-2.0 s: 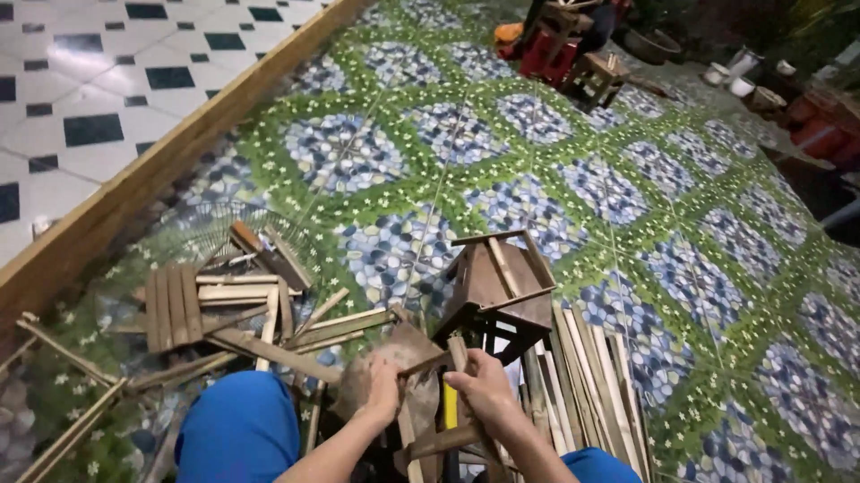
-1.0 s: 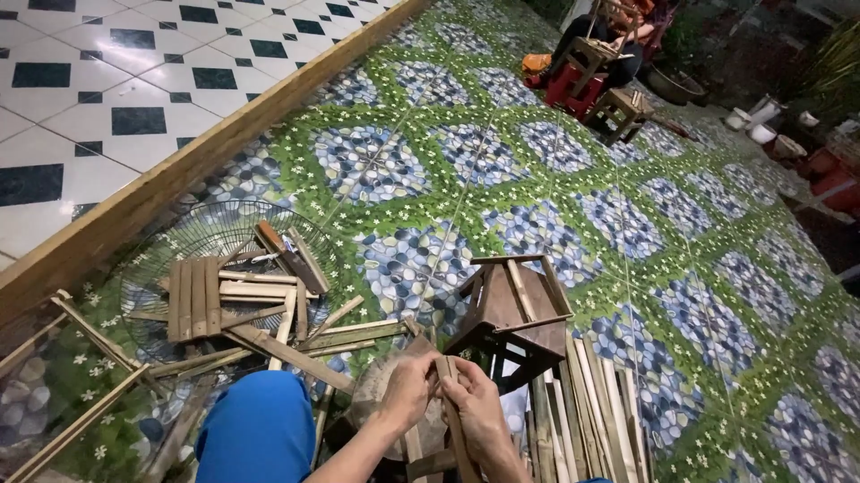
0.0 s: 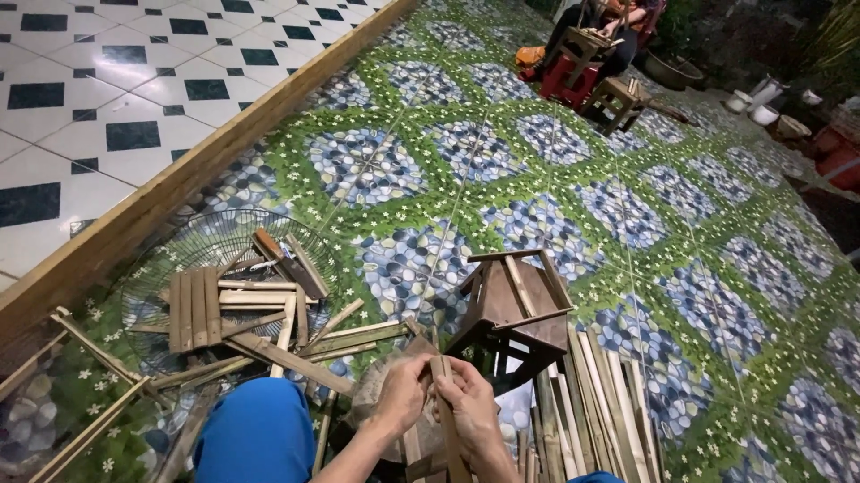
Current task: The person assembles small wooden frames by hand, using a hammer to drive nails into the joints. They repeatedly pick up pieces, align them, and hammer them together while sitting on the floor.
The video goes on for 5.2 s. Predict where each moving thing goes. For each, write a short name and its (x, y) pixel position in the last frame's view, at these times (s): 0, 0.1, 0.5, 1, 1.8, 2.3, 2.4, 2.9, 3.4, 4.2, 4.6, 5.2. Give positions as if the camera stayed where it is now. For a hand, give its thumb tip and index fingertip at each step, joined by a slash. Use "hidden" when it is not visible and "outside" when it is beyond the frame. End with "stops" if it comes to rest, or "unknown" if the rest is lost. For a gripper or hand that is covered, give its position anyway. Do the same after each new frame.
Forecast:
small wooden slat frame: (443, 427) (444, 425) (434, 418) (427, 407) (424, 399) (419, 380) (418, 380) (412, 378) (414, 377) (418, 375) (417, 376) (412, 423)
left hand: (434, 375)/(446, 369) (428, 376)/(441, 363) (433, 369)/(426, 352) (429, 360)/(429, 352) (425, 377)/(429, 376) (426, 368)/(432, 373) (427, 369)/(431, 375) (433, 368)/(422, 367) stops
right hand: (438, 377)/(440, 360) (438, 376)/(440, 359) (434, 368)/(437, 359) (432, 360)/(435, 359) (429, 357)/(432, 354) (434, 351)/(415, 347) (431, 350)/(414, 348) (426, 350)/(412, 351) (421, 366)/(409, 350) (424, 368)/(413, 365) (425, 362)/(415, 370) outside/(502, 480)

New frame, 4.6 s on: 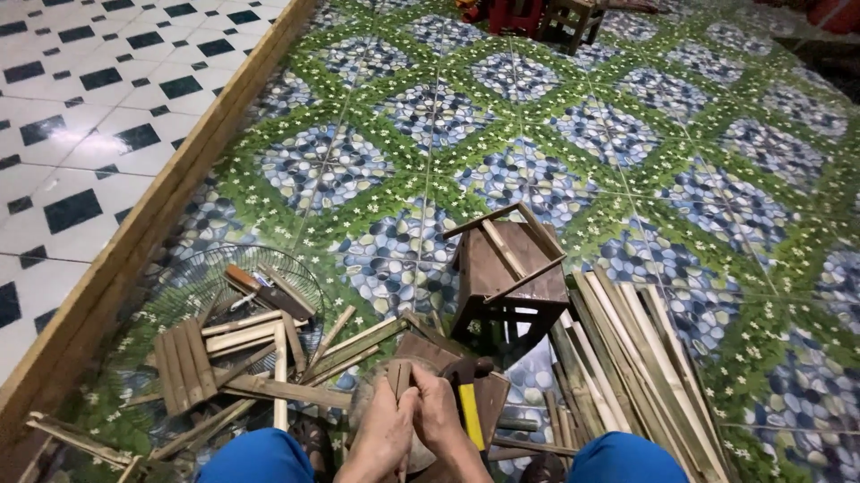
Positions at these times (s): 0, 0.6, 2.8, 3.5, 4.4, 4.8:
small wooden slat frame: (400, 396) (398, 456) (398, 406) (396, 400) (402, 416) (395, 432)
left hand: (410, 389)/(407, 389) (409, 385)/(397, 393) (406, 392)/(384, 367) (400, 388)/(387, 366) (403, 377)/(397, 356) (395, 372)/(397, 362)
right hand: (403, 380)/(396, 390) (543, 463)/(538, 455) (459, 442)/(456, 425) (398, 361)/(394, 362) (404, 361)/(397, 364) (401, 363)/(395, 369)

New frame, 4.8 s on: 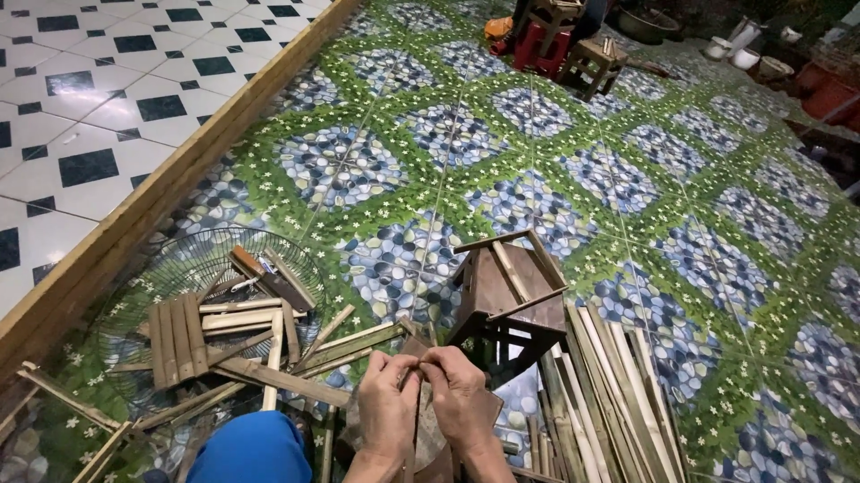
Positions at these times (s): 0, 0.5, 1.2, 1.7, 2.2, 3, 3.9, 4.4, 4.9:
small wooden slat frame: (413, 429) (404, 440) (409, 435) (408, 441) (413, 445) (419, 449) (417, 474) (421, 459) (421, 447)
claw hammer with yellow and black handle: (459, 433) (459, 433) (488, 413) (468, 401) (454, 407) (476, 394) (491, 466) (502, 438) (498, 386)
right hand: (427, 363)/(420, 367) (459, 399)/(475, 375) (491, 445)/(496, 428) (488, 418)/(488, 406) (487, 420)/(492, 413) (495, 413)/(503, 390) outside (485, 462)/(489, 450) (495, 420)/(496, 404)

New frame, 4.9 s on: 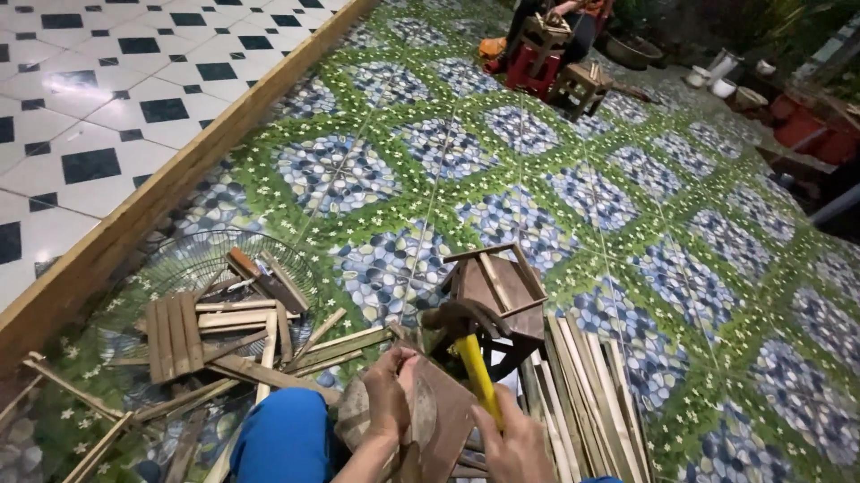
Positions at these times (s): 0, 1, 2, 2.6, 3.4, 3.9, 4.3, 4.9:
small wooden slat frame: (408, 436) (414, 432) (411, 417) (406, 417) (407, 419) (409, 418) (404, 412) (406, 410)
claw hammer with yellow and black handle: (478, 376) (485, 366) (476, 381) (433, 428) (437, 430) (448, 422) stops
left hand: (414, 359)/(419, 363) (414, 360)/(418, 361) (410, 357)/(413, 359) (414, 361)/(416, 361) (421, 362)/(423, 363) (421, 365)/(425, 362) (424, 375)/(413, 353) (426, 378)/(417, 356)
right hand: (475, 411)/(477, 398) (474, 406)/(480, 388) (468, 414)/(477, 398) (418, 460)/(443, 440) (421, 459)/(448, 441) (421, 361)/(416, 363) (439, 356)/(437, 359) (431, 362)/(429, 363)

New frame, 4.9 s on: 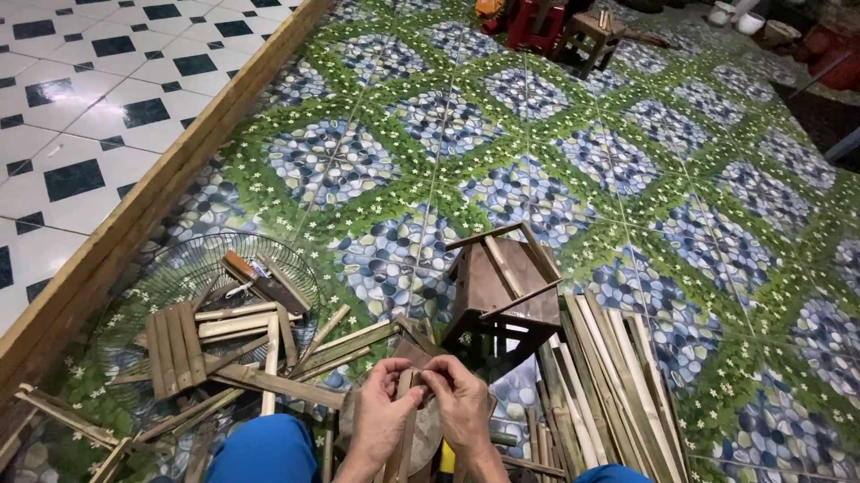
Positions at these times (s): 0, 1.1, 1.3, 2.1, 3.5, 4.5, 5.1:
small wooden slat frame: (402, 429) (406, 429) (409, 429) (412, 434) (412, 438) stops
claw hammer with yellow and black handle: (446, 453) (446, 453) (446, 453) (446, 453) (446, 453) (454, 424) (483, 393)
left hand: (422, 391)/(412, 366) (428, 383)/(411, 359) (432, 392)/(403, 353) (434, 391)/(403, 354) (430, 382)/(419, 360) (427, 376)/(427, 381) (425, 373)/(424, 376)
right hand: (427, 373)/(425, 374) (434, 375)/(425, 380) (434, 372)/(429, 381) (433, 370)/(433, 384) (430, 371)/(425, 384) (443, 453)/(457, 442) (473, 405)/(475, 387)

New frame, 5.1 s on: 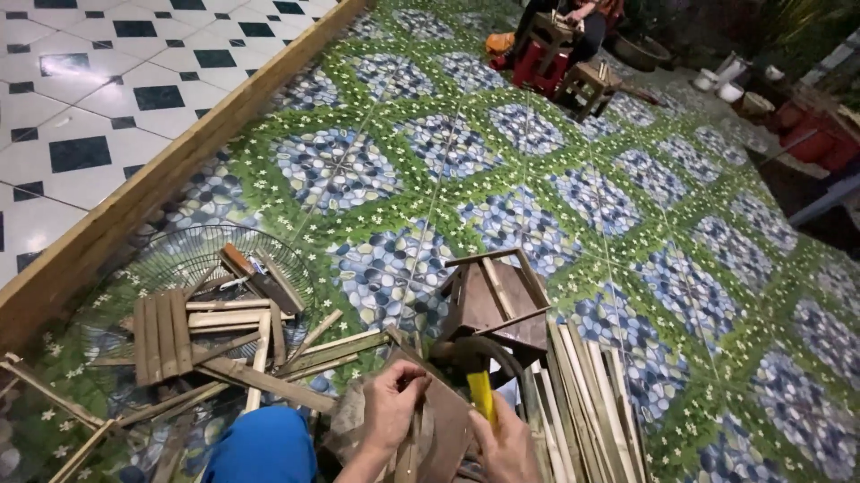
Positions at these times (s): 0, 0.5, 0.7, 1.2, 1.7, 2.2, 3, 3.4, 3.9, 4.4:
claw hammer with yellow and black handle: (482, 400) (484, 401) (482, 393) (481, 392) (480, 402) (473, 411) (453, 433) (459, 426) (462, 434) (462, 434)
left hand: (427, 377)/(426, 380) (427, 377)/(428, 380) (427, 373)/(426, 380) (426, 377)/(426, 380) (427, 375)/(427, 380) (424, 380)/(426, 363) (425, 390)/(421, 371) (427, 386)/(424, 370) (402, 393)/(414, 368) (402, 384)/(415, 380)
right hand: (471, 411)/(472, 396) (469, 422)/(478, 402) (472, 411)/(480, 383) (469, 422)/(481, 393) (470, 415)/(479, 386) (465, 430)/(479, 402) (441, 456)/(461, 432) (441, 435)/(458, 414) (410, 458)/(425, 399) (404, 450)/(421, 392)

